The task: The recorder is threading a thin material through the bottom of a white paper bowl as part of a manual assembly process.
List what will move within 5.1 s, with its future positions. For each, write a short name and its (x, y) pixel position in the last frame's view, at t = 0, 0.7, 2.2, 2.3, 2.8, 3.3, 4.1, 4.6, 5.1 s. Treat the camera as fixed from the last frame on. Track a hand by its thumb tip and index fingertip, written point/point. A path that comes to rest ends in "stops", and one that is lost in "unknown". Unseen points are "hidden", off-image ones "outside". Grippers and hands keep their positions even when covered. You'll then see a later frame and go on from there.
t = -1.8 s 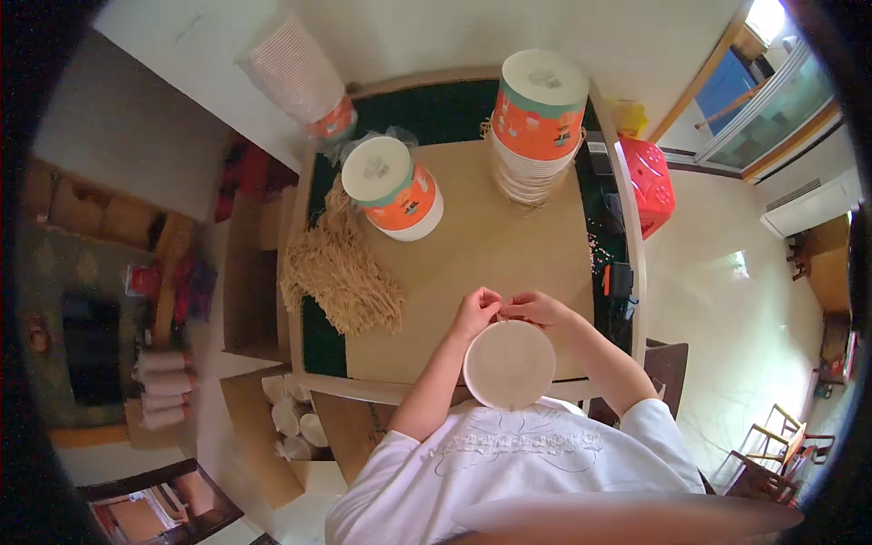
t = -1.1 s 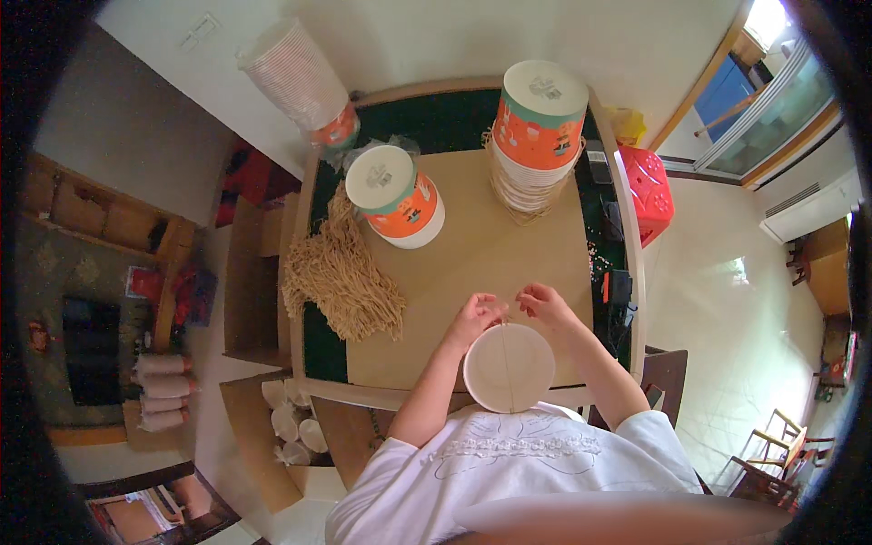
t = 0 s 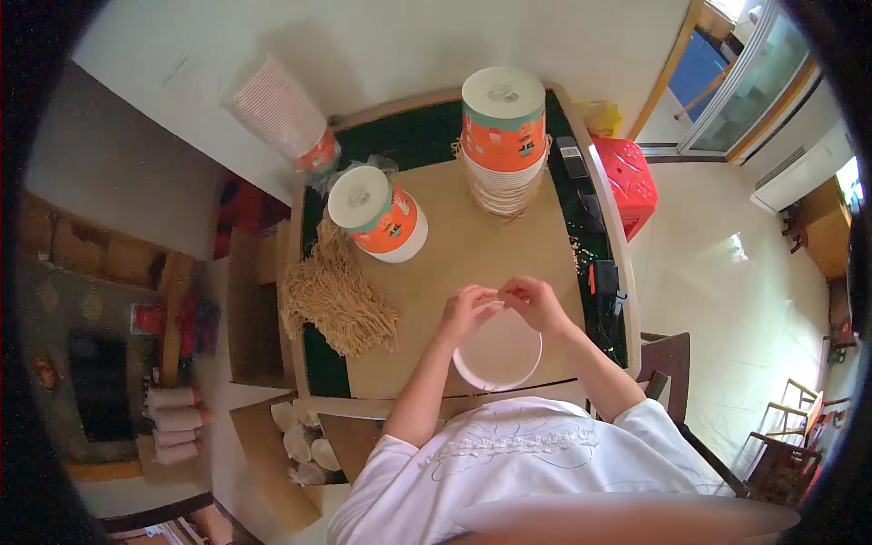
orange and white paper bucket: (497, 349) (510, 360) (511, 310) (510, 311) (506, 342) (536, 155) (510, 92) (506, 106) (504, 113)
tan twine strand: (500, 301) (517, 308) hidden hidden (509, 299) hidden hidden hidden hidden
left hand: (492, 303)/(493, 294) (509, 314)/(510, 312) (468, 296)/(474, 298) (465, 299)/(470, 300) (481, 318)/(485, 308) (460, 282)/(447, 260) (507, 199)/(504, 173) stops
right hand: (505, 297)/(505, 297) (518, 291)/(519, 293) (535, 279)/(534, 283) (531, 285)/(528, 288) (532, 301)/(520, 287) (622, 185)/(615, 158) (573, 98)/(556, 83) (567, 110)/(546, 96) (560, 118)/(540, 104)

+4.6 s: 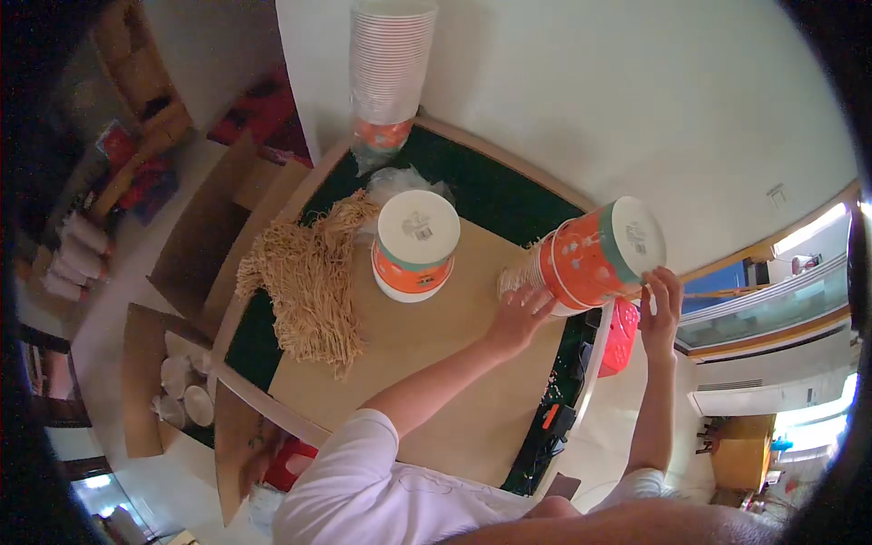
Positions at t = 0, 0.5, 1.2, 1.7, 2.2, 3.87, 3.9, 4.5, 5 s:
orange and white paper bucket: (416, 240) (416, 240) (416, 240) (416, 240) (421, 243) (458, 398) stops
left hand: (538, 319)/(555, 298) (538, 319)/(556, 298) (537, 319)/(556, 298) (457, 328)/(460, 316) (365, 255)/(367, 256) (337, 352)/(333, 351) (340, 348)/(335, 347) (330, 359)/(327, 360) (332, 350)/(328, 352)
right hand: (650, 294)/(649, 277) (639, 294)/(639, 277) (612, 321)/(636, 278) (589, 322)/(604, 295) (451, 280)/(448, 278) (482, 442)/(482, 435) (485, 441)/(486, 433) (450, 463)/(449, 459) (426, 472)/(424, 468)

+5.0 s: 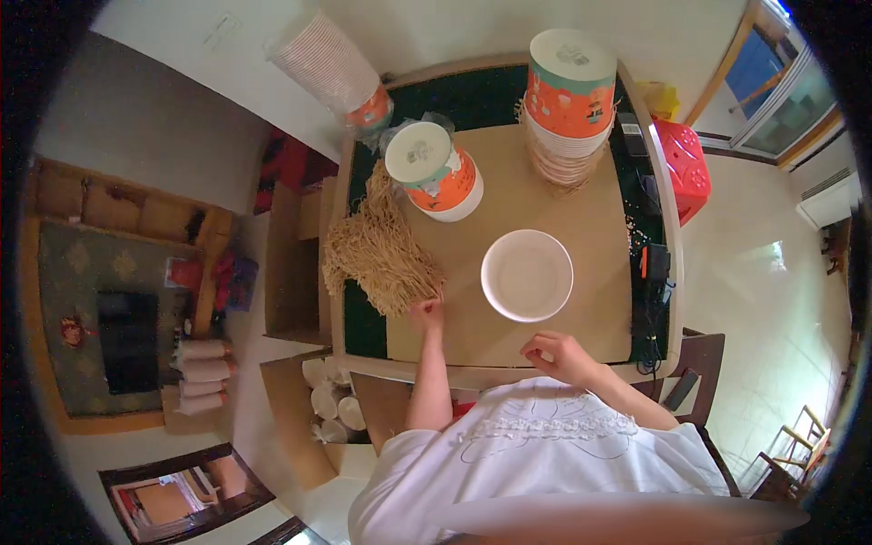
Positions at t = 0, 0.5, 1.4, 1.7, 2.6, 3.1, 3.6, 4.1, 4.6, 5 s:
tan twine strand: hidden hidden hidden (488, 364) (495, 338) (489, 340) (491, 347) (478, 339) (479, 340) (570, 308)
left hand: (435, 297)/(434, 301) (437, 293)/(435, 297) (435, 310)/(432, 313) (473, 356)/(470, 358) (516, 376)/(516, 375) (488, 359)/(491, 364) (490, 363)/(491, 367) (500, 374)/(499, 386) (416, 280)/(419, 286) (397, 277)/(397, 279)
right hand: (533, 359)/(528, 355) (525, 365)/(520, 360) (543, 360)/(540, 355) (520, 374)/(516, 369) (528, 372)/(522, 360) (510, 362)/(504, 356) (511, 366)/(502, 358) (507, 370)/(499, 361) (529, 383)/(523, 381) (593, 328)/(590, 327)

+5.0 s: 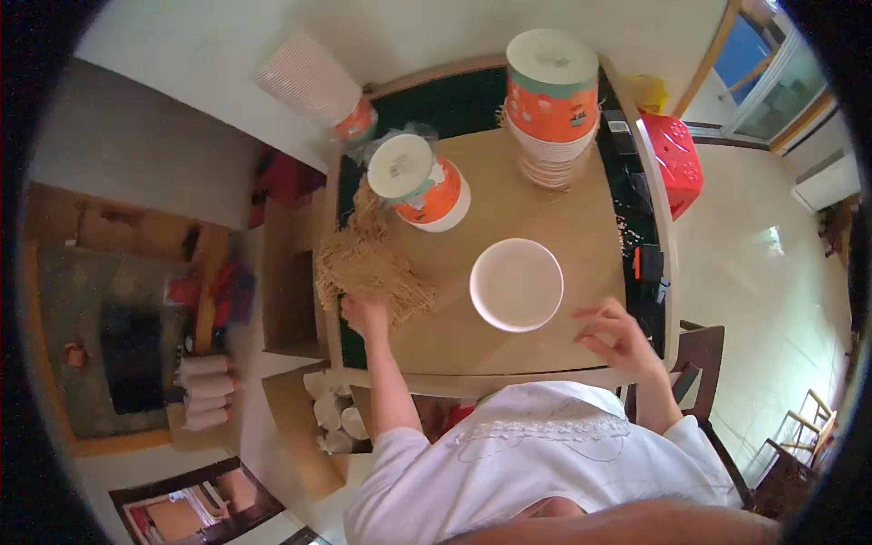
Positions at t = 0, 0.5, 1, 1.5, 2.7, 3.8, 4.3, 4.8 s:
tan twine strand: (559, 322) (519, 359) (519, 340) (521, 336) (522, 335) (523, 334) (525, 335) (674, 294)
left hand: (385, 292)/(385, 293) (523, 346)/(529, 342) (516, 343)/(518, 339) (513, 337)/(520, 333) (516, 331)/(517, 343) (519, 333)/(519, 335) (519, 333)/(519, 339) (480, 255)/(467, 235)
right hand: (583, 340)/(580, 339) (531, 371)/(522, 365) (525, 347)/(525, 346) (529, 343)/(527, 342) (530, 338)/(529, 338) (532, 343)/(535, 336) (531, 344)/(532, 337) (724, 258)/(727, 256)

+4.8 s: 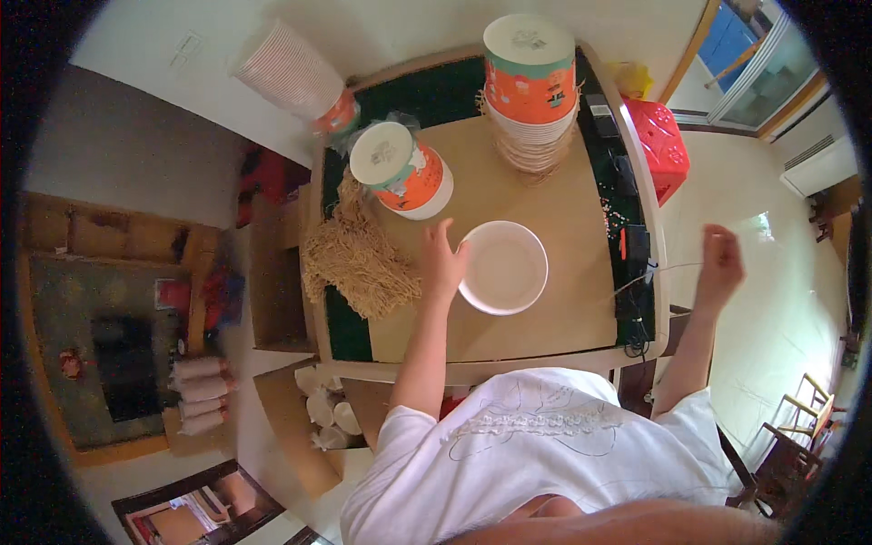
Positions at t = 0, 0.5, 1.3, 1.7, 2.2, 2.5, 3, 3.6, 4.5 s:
orange and white paper bucket: (501, 267) (529, 308) (529, 310) (531, 310) (541, 305) (545, 297) stops
tan twine strand: (658, 270) (504, 300) (494, 299) (493, 301) (500, 297) (504, 290) (504, 289) (504, 289) (507, 299)
left hand: (463, 241)/(448, 222) (487, 316)/(481, 300) (477, 314)/(481, 299) (478, 315)/(482, 299) (489, 306)/(490, 301) (495, 301)/(496, 290) (491, 295)/(493, 287) (494, 299)/(495, 287) (504, 302)/(506, 301)
right hand: (707, 232)/(710, 229) (506, 304)/(508, 299) (495, 307)/(496, 307) (494, 308)/(495, 306) (504, 303)/(505, 302) (508, 298)/(510, 297) (512, 294)/(515, 296) (508, 292)/(513, 293) (514, 301)/(513, 299)

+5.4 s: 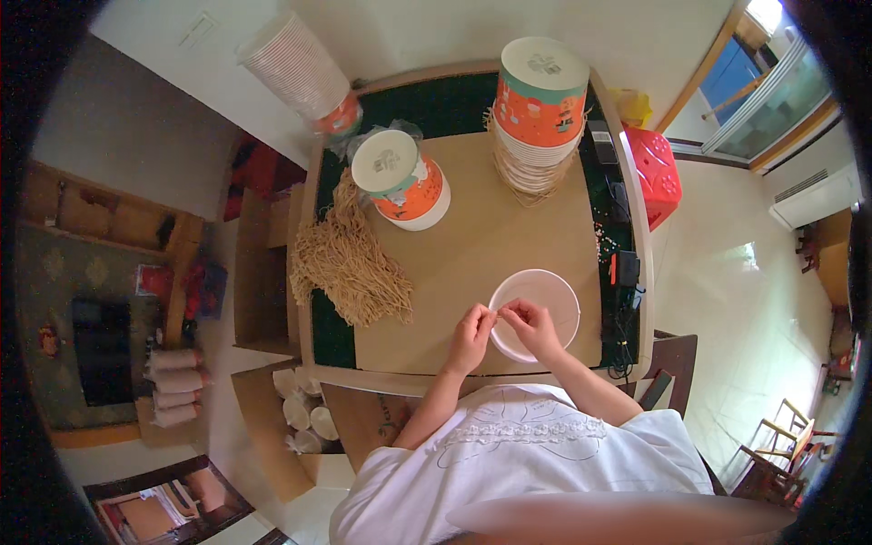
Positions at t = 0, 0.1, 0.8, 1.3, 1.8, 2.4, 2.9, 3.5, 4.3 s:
orange and white paper bucket: (534, 315) (534, 315) (533, 314) (534, 315) (534, 315) (533, 315) (533, 315) (534, 312) (547, 341)
tan twine strand: (497, 313) (497, 313) (500, 316) (493, 315) (493, 306) (493, 305) (493, 305) (479, 321) (515, 313)
left hand: (491, 315)/(490, 320) (492, 316)/(490, 320) (498, 319)/(496, 312) (490, 310)/(489, 314) (480, 309)/(483, 299) (482, 313)/(486, 302) (482, 312)/(485, 302) (472, 299)/(473, 301) (501, 303)/(506, 300)
right hand: (504, 312)/(502, 313) (504, 313)/(502, 314) (510, 309)/(506, 315) (499, 321)/(502, 316) (500, 310)/(504, 307) (498, 310)/(503, 308) (499, 310)/(501, 306) (477, 351)/(475, 340) (525, 312)/(524, 305)

